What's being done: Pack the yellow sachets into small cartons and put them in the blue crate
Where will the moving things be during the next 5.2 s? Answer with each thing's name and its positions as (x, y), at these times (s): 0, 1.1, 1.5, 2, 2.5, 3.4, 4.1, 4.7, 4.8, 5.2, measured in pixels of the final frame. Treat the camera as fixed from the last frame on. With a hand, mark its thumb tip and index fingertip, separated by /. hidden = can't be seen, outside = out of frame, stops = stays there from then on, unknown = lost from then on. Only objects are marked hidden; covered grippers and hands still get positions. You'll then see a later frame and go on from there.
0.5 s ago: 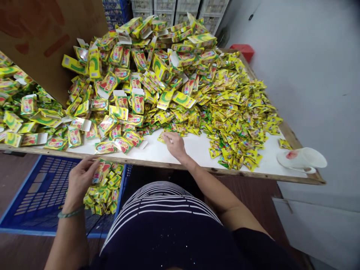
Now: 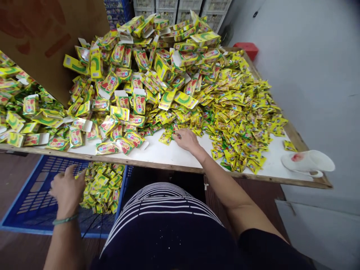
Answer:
small yellow carton: (134, 139) (134, 139) (134, 139) (131, 133) (136, 139) (159, 154) (159, 156) (158, 158) (159, 159) (156, 156)
bunch of yellow and green sachets: (166, 137) (163, 148) (159, 150) (167, 148) (167, 151) (166, 139) (165, 146) hidden hidden hidden
left hand: (90, 165)/(82, 165) (160, 147)/(154, 140) (159, 150)/(150, 144) (141, 132)/(128, 128) (136, 139)/(141, 137) (166, 153)/(164, 144) (164, 152)/(163, 145) (161, 153)/(161, 145) (161, 153)/(161, 144) (153, 146)/(152, 143)
right hand: (174, 136)/(173, 138) (166, 147)/(172, 143) (160, 151)/(166, 144) (162, 149)/(165, 147) (165, 150)/(167, 148) (163, 139)/(166, 137) (162, 142)/(164, 145) (161, 145)/(162, 147) stops

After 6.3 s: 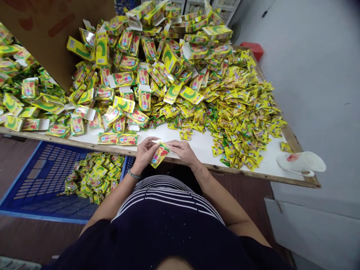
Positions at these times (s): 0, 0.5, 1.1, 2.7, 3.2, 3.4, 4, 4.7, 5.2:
small yellow carton: (160, 154) (116, 162) hidden hidden hidden hidden hidden hidden hidden
small yellow carton: (128, 140) (128, 140) (128, 140) (128, 140) (128, 140) (128, 141) (154, 143) (159, 149) (158, 151)
bunch of yellow and green sachets: hidden hidden (170, 130) (167, 140) (165, 146) (166, 144) (169, 132) (167, 137) (165, 140)
left hand: (160, 145)/(158, 140) (120, 151)/(120, 149) (158, 133)/(155, 136) (167, 142)/(162, 139) unknown
right hand: (166, 148)/(162, 146) (164, 140)/(160, 139) (177, 128)/(173, 125) (168, 136)/(174, 136) (162, 146)/(165, 147) (163, 143)/(168, 146) (167, 132)/(171, 136) (164, 137)/(166, 139) (162, 139)/(161, 145)

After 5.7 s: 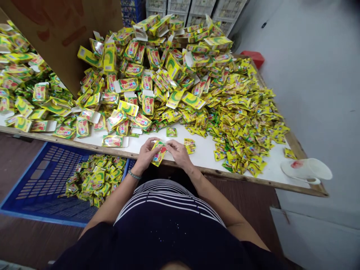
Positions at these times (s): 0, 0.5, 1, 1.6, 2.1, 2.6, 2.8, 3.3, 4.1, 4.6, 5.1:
small yellow carton: (113, 141) (113, 141) (113, 141) (113, 141) (113, 141) (113, 141) (113, 141) (113, 141) (143, 142) (155, 150) (160, 155)
bunch of yellow and green sachets: hidden hidden hidden (187, 146) (184, 146) (175, 140) (169, 145) (164, 147) (170, 138) (170, 138) (171, 143)
left hand: (163, 146)/(159, 140) (162, 145)/(155, 140) (159, 146)/(156, 141) (109, 154)/(106, 151) (174, 132)/(170, 130) (172, 138)/(168, 138) (171, 147)/(165, 146) (163, 144)/(160, 147) (146, 146)/(143, 141) (160, 145)/(161, 143) (165, 154)/(163, 148)
right hand: (164, 144)/(162, 145) (163, 143)/(161, 142) (165, 152)/(159, 147) (188, 142)/(185, 141) (182, 142)/(186, 140) (179, 140)/(181, 138) (170, 143)/(176, 140) (162, 147)/(163, 144) (169, 138)/(171, 137) (169, 136)/(170, 136) (167, 145)/(169, 143)

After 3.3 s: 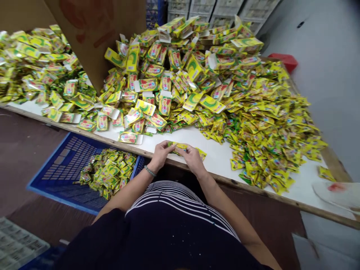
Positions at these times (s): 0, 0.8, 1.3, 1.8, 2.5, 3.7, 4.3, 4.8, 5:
small yellow carton: (128, 137) (157, 141) (169, 150) (173, 155) (172, 173) (165, 169) (171, 154) (170, 153) (168, 150)
bunch of yellow and green sachets: (178, 148) (185, 139) (185, 140) (185, 145) hidden hidden hidden hidden hidden
left hand: (178, 145)/(174, 147) (159, 145)/(157, 139) (175, 145)/(175, 144) (179, 155)/(177, 149) (179, 169)/(178, 158) (170, 160)/(167, 149) (172, 144)/(166, 138) (171, 142)/(166, 139) (169, 140)/(165, 137)
right hand: (176, 147)/(177, 145) (184, 139)/(185, 138) (185, 138)/(185, 137) (182, 146)/(183, 144) (184, 160)/(182, 159) (174, 159)/(172, 160) (176, 143)/(174, 143) (177, 145)/(174, 144) (176, 144)/(172, 140)

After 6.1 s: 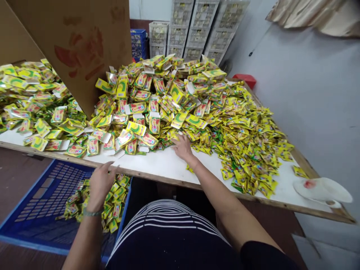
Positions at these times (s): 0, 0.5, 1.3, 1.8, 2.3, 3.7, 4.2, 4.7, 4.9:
small yellow carton: (148, 140) (152, 142) (157, 157) (163, 165) (161, 168) (157, 176) (159, 172) (158, 168) (160, 170)
bunch of yellow sachets: (175, 137) (179, 148) (180, 150) (170, 154) (173, 153) (166, 161) (166, 161) hidden hidden
green sachets: hidden hidden hidden hidden hidden hidden hidden (178, 144) (179, 153)
left hand: (116, 166)/(113, 162) (159, 142)/(153, 134) (155, 165)/(153, 157) (167, 163)/(167, 158) (164, 164)/(164, 161) (162, 170)/(163, 166) (164, 166)/(163, 164) (160, 163)/(157, 156) (164, 164)/(161, 158)
right hand: (174, 145)/(171, 139) (179, 149)/(177, 143) (178, 149)/(180, 145) (167, 155)/(170, 151) (171, 152)/(172, 150) (163, 161)/(167, 162) (168, 155)/(164, 154) (177, 139)/(175, 141) (182, 146)/(181, 149)

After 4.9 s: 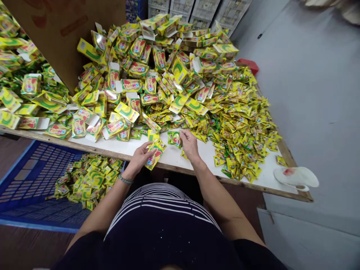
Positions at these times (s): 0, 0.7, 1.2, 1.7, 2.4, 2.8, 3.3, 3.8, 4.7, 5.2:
small yellow carton: (154, 154) (158, 157) (158, 160) (161, 159) (158, 162) (157, 159) (156, 162) (156, 165) stops
green sachets: (174, 138) (179, 145) (171, 146) (169, 149) hidden hidden hidden hidden hidden hidden
left hand: (159, 150)/(155, 142) (163, 151)/(159, 144) (164, 154)/(161, 145) (167, 155)/(165, 146) (161, 153)/(161, 147) (161, 153)/(157, 143) (160, 155)/(155, 148) (159, 156)/(153, 148) (159, 154)/(156, 149) (158, 155)/(157, 148)
right hand: (179, 131)/(177, 135) (179, 145)/(181, 143) (171, 147)/(175, 147) (168, 149)/(166, 151) (161, 152)/(160, 150) (162, 154)/(161, 146) (162, 153)/(160, 146) (161, 155)/(158, 152) (162, 159)/(160, 149) (158, 161)/(157, 154)

